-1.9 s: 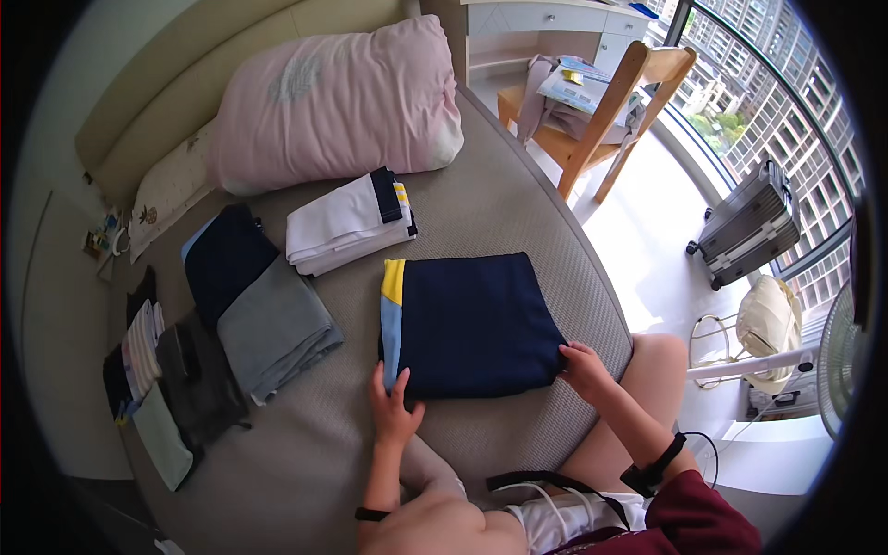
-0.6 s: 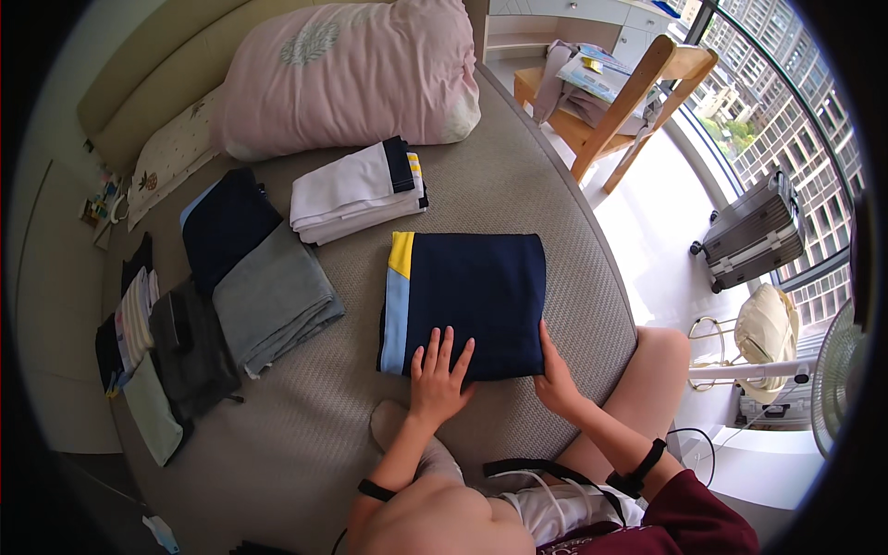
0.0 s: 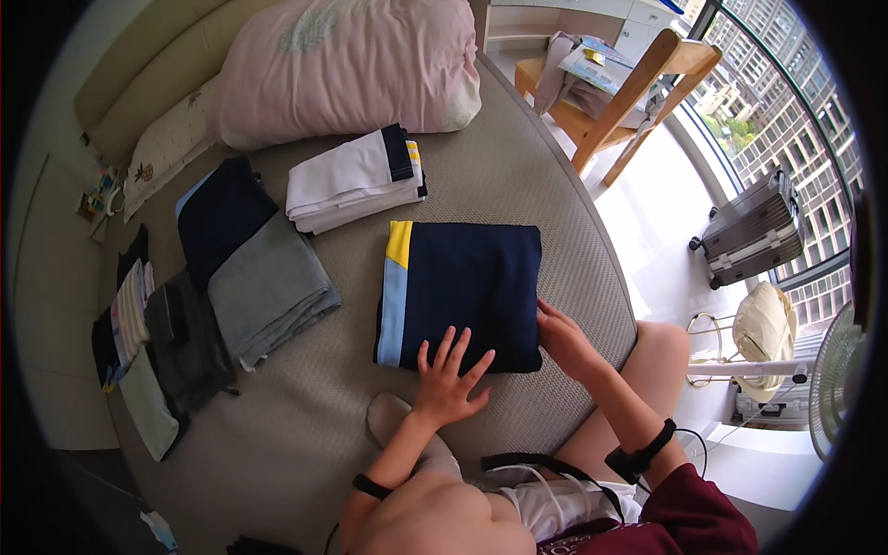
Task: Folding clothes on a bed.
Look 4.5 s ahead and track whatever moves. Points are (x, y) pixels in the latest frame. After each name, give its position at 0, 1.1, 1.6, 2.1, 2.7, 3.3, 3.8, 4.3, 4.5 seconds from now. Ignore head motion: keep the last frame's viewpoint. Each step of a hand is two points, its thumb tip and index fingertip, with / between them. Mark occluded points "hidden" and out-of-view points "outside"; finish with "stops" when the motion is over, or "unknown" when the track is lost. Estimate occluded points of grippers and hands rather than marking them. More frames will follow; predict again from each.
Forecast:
navy trousers with light blue and yellow stripe: (461, 296) (456, 293) (448, 310) (453, 312) (447, 335) (422, 353) (416, 356) (454, 341) (450, 351)
left hand: (484, 385)/(493, 350) (509, 372)/(524, 355) (368, 374)/(356, 360) (409, 362)/(402, 366) (310, 376)/(319, 372) (275, 386)/(280, 388) (273, 390)/(274, 392) (267, 385)/(267, 388) (260, 385)/(261, 389)
right hand: (536, 323)/(531, 300) (525, 266)/(512, 280) (489, 363)/(473, 365) (509, 315)/(473, 319) (596, 282)/(594, 273) (558, 332)/(514, 327) (453, 373)/(425, 343) (649, 242)/(633, 236) (636, 248)/(633, 236)

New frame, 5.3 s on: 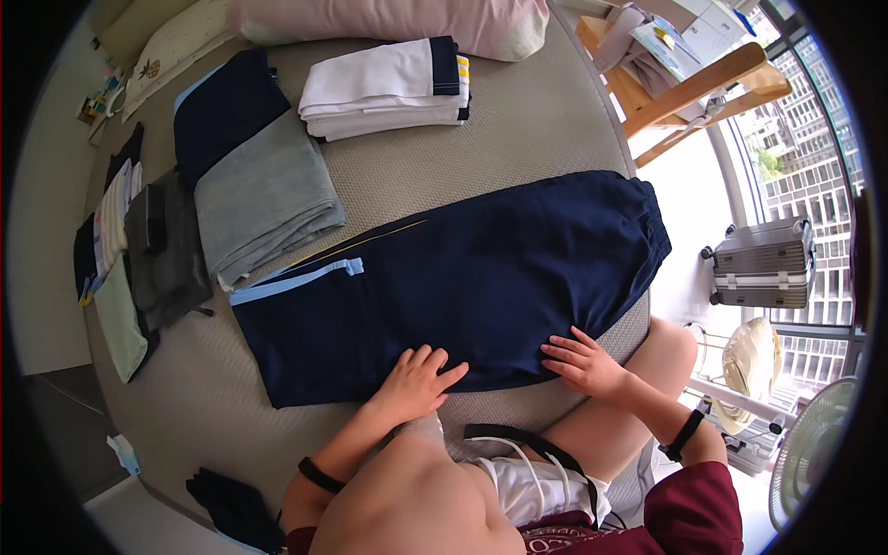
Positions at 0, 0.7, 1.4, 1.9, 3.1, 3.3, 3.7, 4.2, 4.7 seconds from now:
navy trousers with light blue and yellow stripe: (451, 294) (452, 296) (454, 296) (451, 289) (452, 283) (459, 282) (461, 280) (464, 276) (480, 271)
left hand: (449, 395)/(460, 365) (446, 395)/(458, 380) (423, 395)/(421, 400) (445, 372)/(442, 366) (510, 385)/(532, 344) (510, 377)/(527, 330) (517, 373)/(535, 326) (523, 370)/(542, 320) (524, 370)/(545, 318)
right hand: (561, 379)/(544, 364) (557, 376)/(545, 368) (576, 374)/(567, 368) (565, 326)/(565, 315) (512, 357)/(493, 324) (559, 334)/(557, 286) (616, 286)/(626, 248) (654, 245)/(650, 242) (690, 242)/(682, 221)

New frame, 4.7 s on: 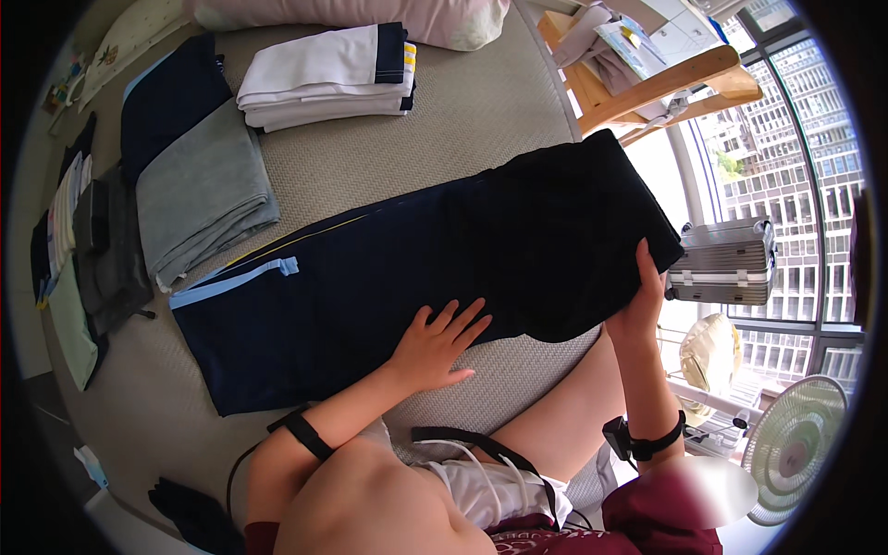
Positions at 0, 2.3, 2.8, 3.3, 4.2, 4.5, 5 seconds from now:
navy trousers with light blue and yellow stripe: (416, 271) (417, 270) (379, 286) (351, 293) (335, 305) stops
left hand: (468, 372)/(487, 318) (469, 367)/(487, 314) (467, 369)/(484, 321) (474, 377)/(468, 322) (436, 388)/(463, 343) (423, 378)/(423, 337) (406, 377)/(401, 382)
right hand: (645, 242)/(636, 219) (622, 237)/(615, 225) (472, 355)/(511, 284) (369, 341)/(363, 319) (420, 187)/(444, 180) (476, 353)/(476, 330) (489, 348)/(489, 344)

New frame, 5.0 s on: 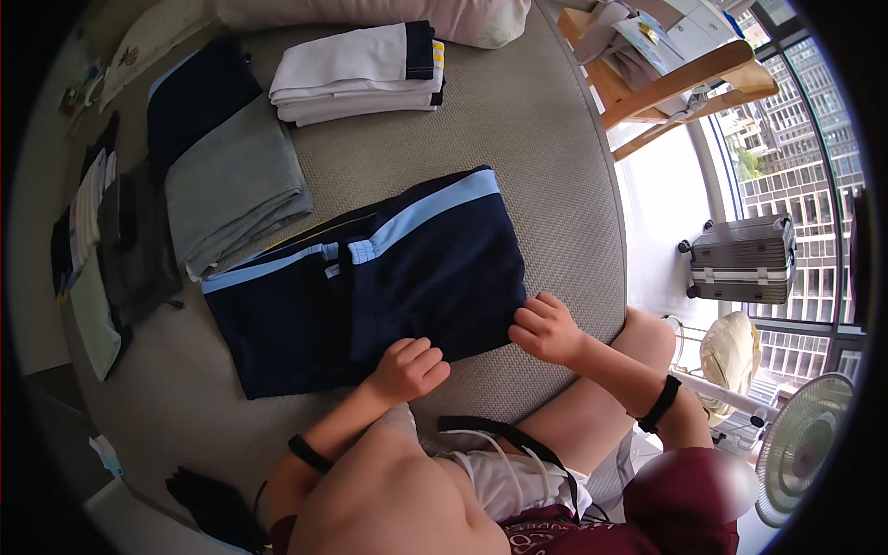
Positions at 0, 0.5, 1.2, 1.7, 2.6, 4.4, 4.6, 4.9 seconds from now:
navy trousers with light blue and yellow stripe: (370, 291) (362, 290) (367, 291) (376, 292) (381, 287) (372, 302) (423, 275) (446, 256)
left hand: (435, 365)/(430, 370) (390, 356)/(392, 354) (353, 301)/(325, 281) (369, 277)/(347, 261) (375, 283)/(341, 261) (303, 364)/(295, 326) (438, 331)/(428, 312) (509, 338)/(525, 300)
right hand: (516, 336)/(517, 333) (490, 348)/(489, 330) (404, 374)/(383, 329) (509, 323)/(514, 281) (476, 343)/(474, 290) (423, 283)/(402, 258) (485, 251)/(436, 248) (513, 221)/(503, 222)

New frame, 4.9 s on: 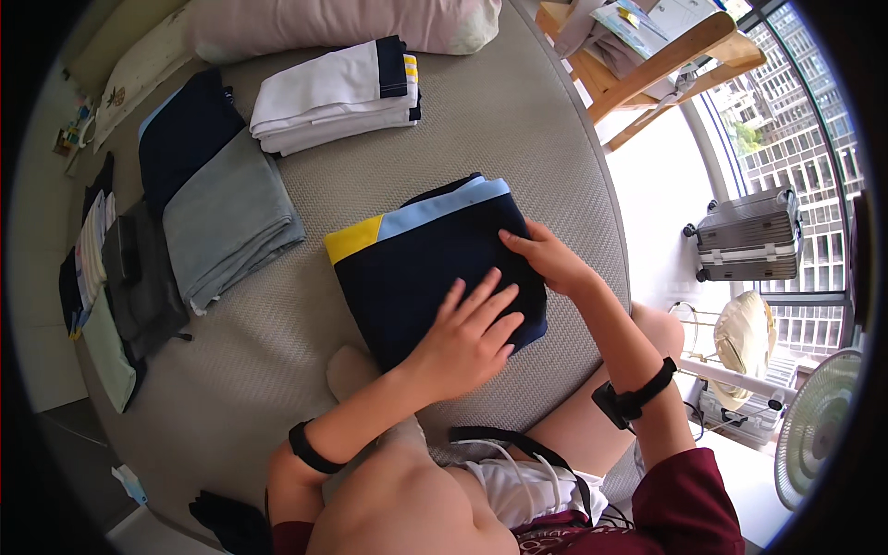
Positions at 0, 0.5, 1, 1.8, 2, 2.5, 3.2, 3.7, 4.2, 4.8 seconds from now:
navy trousers with light blue and yellow stripe: (437, 273) (431, 282) (434, 283) (439, 276) (443, 277) (437, 280) (421, 280) (438, 280) (432, 295) (236, 435)
left hand: (507, 350)/(518, 311) (469, 364)/(483, 319) (459, 306)/(451, 249) (478, 359)/(492, 314) (482, 355)/(502, 317) (446, 282)/(448, 235) (374, 288)/(337, 268) (409, 302)/(387, 301) (409, 301)/(388, 269) (247, 476)/(232, 479)
right hand: (501, 231)/(494, 232) (482, 244)/(496, 208) (519, 263)/(526, 269) (490, 193)/(494, 198) (487, 179)/(490, 188) (476, 273)/(462, 225) (474, 257)/(469, 226) (512, 266)/(520, 221) (507, 326)/(519, 239) (522, 322)/(517, 259)

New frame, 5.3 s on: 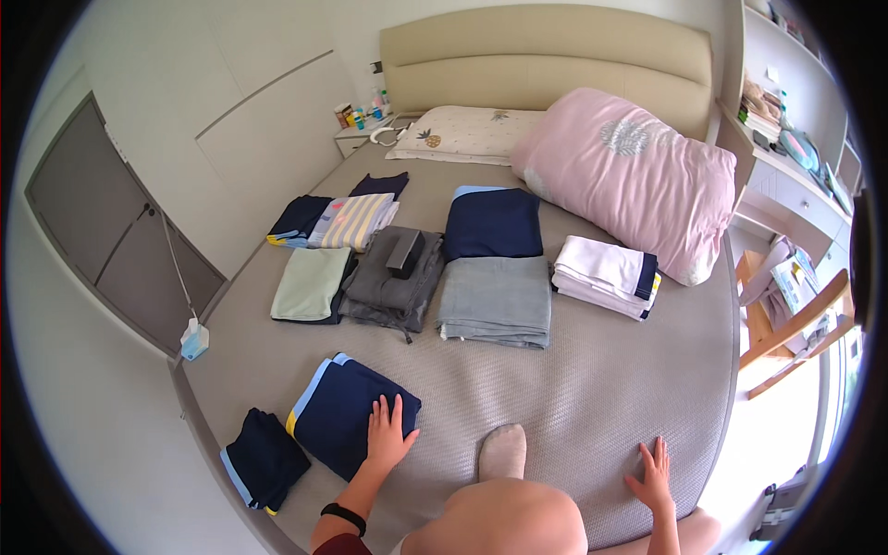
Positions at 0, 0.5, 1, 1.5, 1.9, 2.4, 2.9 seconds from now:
left hand: (418, 431)/(397, 398) (404, 430)/(406, 408) (391, 390)/(391, 364) (403, 385)/(389, 367) unknown
right hand: (625, 485)/(644, 449) (618, 481)/(642, 448) (613, 480)/(639, 447) (610, 477)/(638, 446) (598, 480)/(634, 444) (591, 486)/(633, 446) (593, 489)/(633, 450)

